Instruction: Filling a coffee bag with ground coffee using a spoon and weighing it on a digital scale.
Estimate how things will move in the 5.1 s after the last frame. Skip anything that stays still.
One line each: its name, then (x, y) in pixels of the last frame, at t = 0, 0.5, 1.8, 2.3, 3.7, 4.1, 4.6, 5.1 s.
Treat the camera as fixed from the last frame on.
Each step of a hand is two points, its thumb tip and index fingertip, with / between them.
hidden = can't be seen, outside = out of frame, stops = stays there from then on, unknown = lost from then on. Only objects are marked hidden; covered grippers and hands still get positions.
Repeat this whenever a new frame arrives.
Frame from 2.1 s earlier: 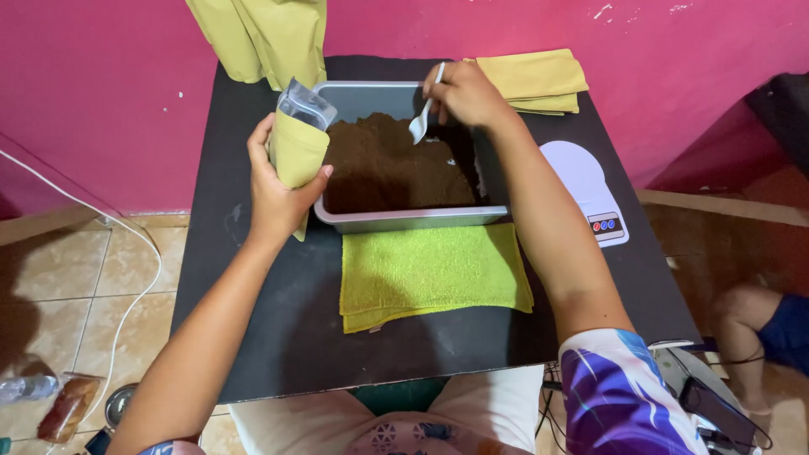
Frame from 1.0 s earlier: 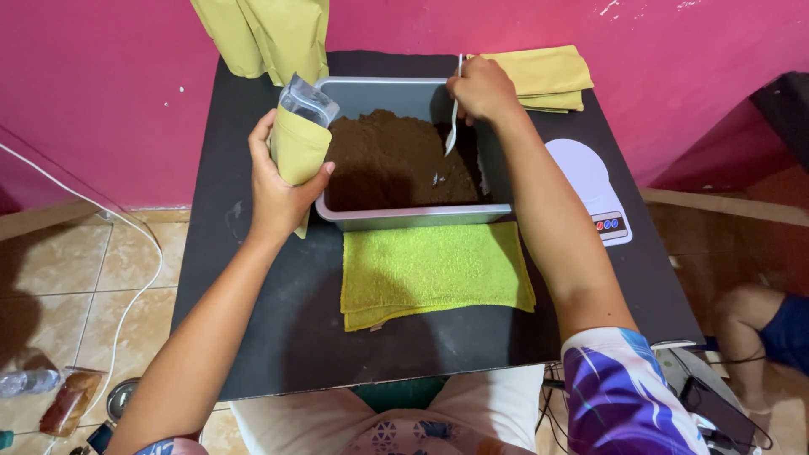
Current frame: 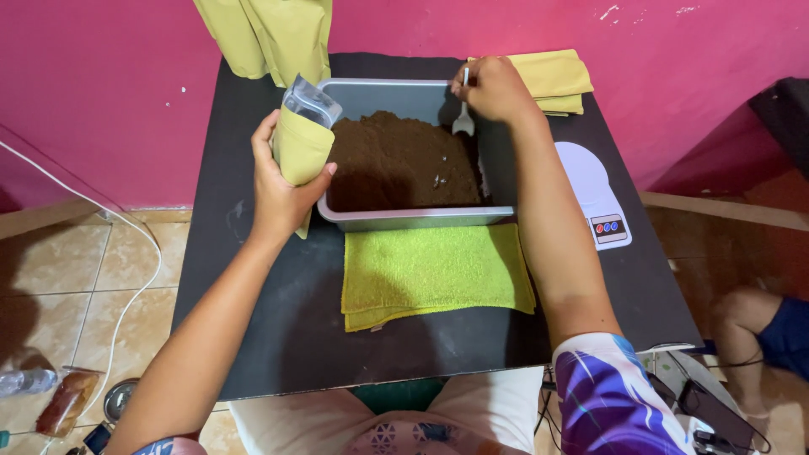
white plastic spoon: (464, 107) (468, 116) (429, 119) (424, 132) (431, 103) (446, 96) (424, 101) (441, 110)
right hand: (465, 91)/(456, 89) (470, 94)/(457, 93) (431, 99)/(420, 103) (423, 111)/(415, 115) (427, 87)/(419, 85) (452, 76)/(441, 74) (424, 79)/(419, 80) (436, 90)/(430, 94)

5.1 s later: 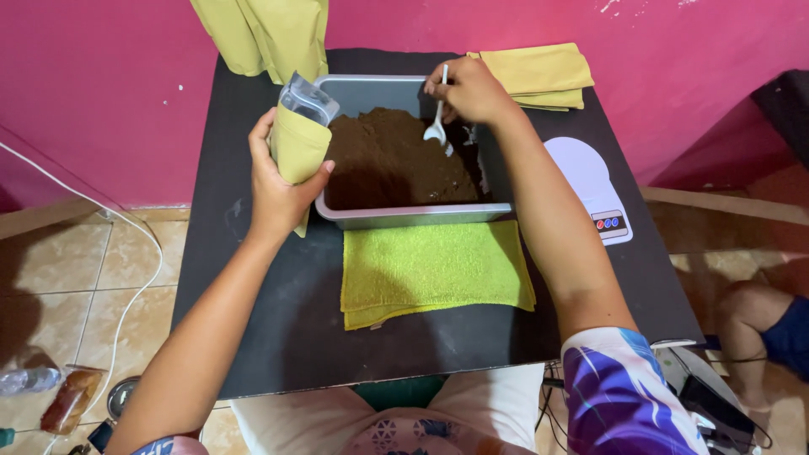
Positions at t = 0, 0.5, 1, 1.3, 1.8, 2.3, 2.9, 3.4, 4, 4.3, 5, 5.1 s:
white plastic spoon: (440, 109) (437, 106) (425, 98) (428, 102) (449, 113) (440, 106) (426, 110) (424, 95) (435, 103) (425, 104) (453, 109) (442, 118)
right hand: (435, 89)/(429, 93) (437, 79)/(430, 84) (425, 77)/(419, 78) (429, 81)/(423, 81) (449, 87)/(442, 91) (436, 85)/(434, 88) (423, 96)/(420, 98) (428, 70)/(426, 74) (433, 80)/(434, 83) (420, 89)/(417, 94) (454, 86)/(452, 94) (444, 102)/(438, 108)

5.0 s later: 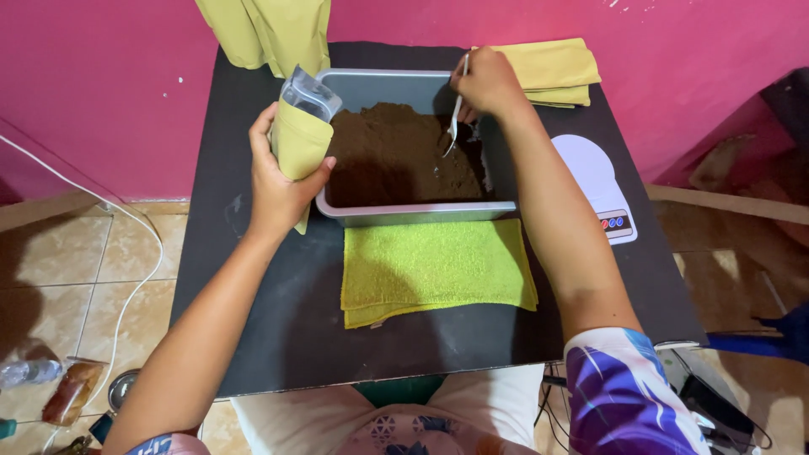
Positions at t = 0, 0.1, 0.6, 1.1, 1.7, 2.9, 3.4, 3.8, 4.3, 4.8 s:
white plastic spoon: (458, 105) (446, 114) (428, 104) (425, 104) (436, 98) (454, 94) (458, 99) (441, 92) (439, 90) (440, 116)
right hand: (459, 81)/(457, 90) (449, 98)/(442, 104) (424, 87)/(423, 92) (421, 89)/(418, 90) (433, 77)/(430, 77) (459, 66)/(453, 72) (460, 70)/(457, 76) (446, 67)/(445, 71) (454, 66)/(448, 69) (447, 98)/(457, 108)

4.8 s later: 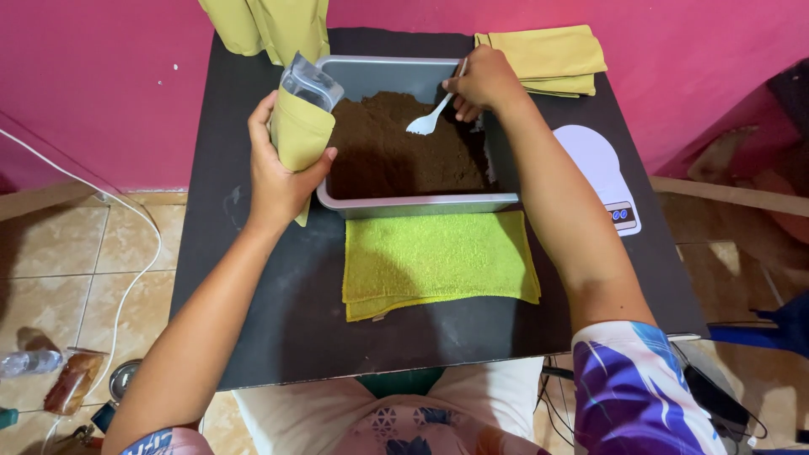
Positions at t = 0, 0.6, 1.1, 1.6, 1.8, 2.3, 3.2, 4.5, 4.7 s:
white plastic spoon: (441, 105) (432, 95) (432, 95) (436, 104) (431, 90) (431, 109) (447, 82) (431, 84) (445, 89)
right hand: (448, 87)/(459, 96) (439, 71)/(440, 86) (443, 73)/(443, 82) (445, 88)/(439, 92) (439, 67)/(436, 72) (441, 95)/(436, 99) (453, 62)/(448, 61) (432, 60)/(427, 64) (448, 54)/(445, 52)

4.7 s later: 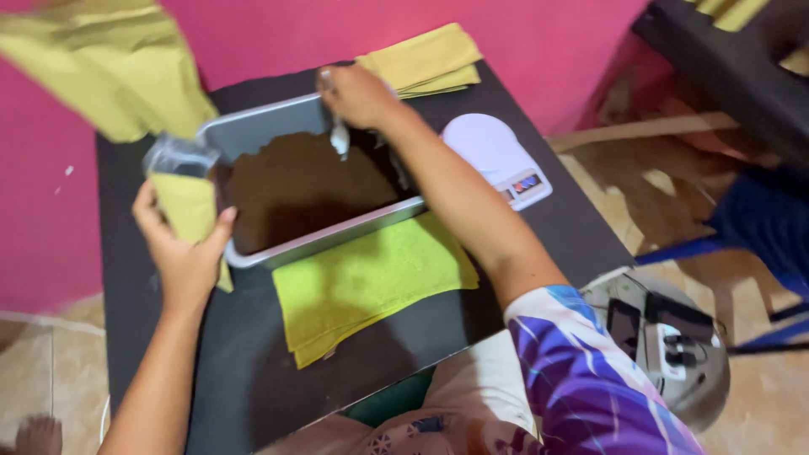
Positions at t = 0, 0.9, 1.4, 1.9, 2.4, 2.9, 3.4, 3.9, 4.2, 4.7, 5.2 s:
white plastic spoon: (338, 124) (311, 137) (332, 128) (326, 123) (340, 115) (340, 112) (343, 119) (370, 122) (363, 128) (344, 141) (346, 120)
right hand: (329, 93)/(327, 91) (300, 122)/(303, 126) (321, 101)/(325, 110) (317, 106)/(321, 112) (333, 86)/(335, 97) (335, 87)/(336, 94) (336, 93)/(340, 105) (359, 96)/(367, 93) (356, 100)/(361, 112) (337, 120)/(340, 132) (342, 97)/(345, 109)

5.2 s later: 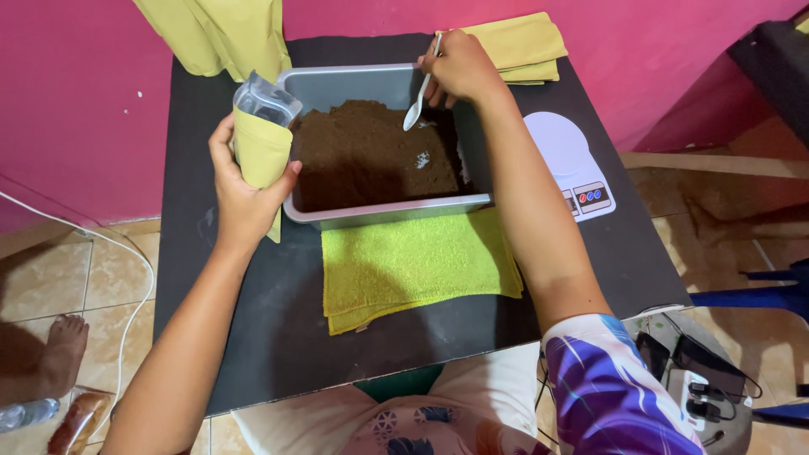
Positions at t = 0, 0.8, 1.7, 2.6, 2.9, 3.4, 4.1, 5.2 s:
yellow foil-lined coffee pouch: (264, 144) (264, 144) (266, 144) (277, 158) (287, 166) (310, 173) (261, 156) (324, 132)
white plastic spoon: (422, 88) (415, 87) (419, 92) (420, 103) (428, 94) (430, 68) (415, 85) (409, 68)
left hand: (293, 168)/(240, 117) (292, 169)/(240, 115) (295, 169)/(242, 116) (322, 190)/(242, 109) (336, 191)/(253, 101) (363, 197)/(292, 113) (311, 165)/(224, 83) (356, 159)/(330, 53)
right hand: (424, 62)/(424, 76) (414, 64)/(418, 77) (423, 70)/(423, 80) (427, 79)/(421, 96) (446, 64)/(438, 78) (457, 25)/(450, 42) (433, 49)/(427, 65) (442, 30)/(431, 45)

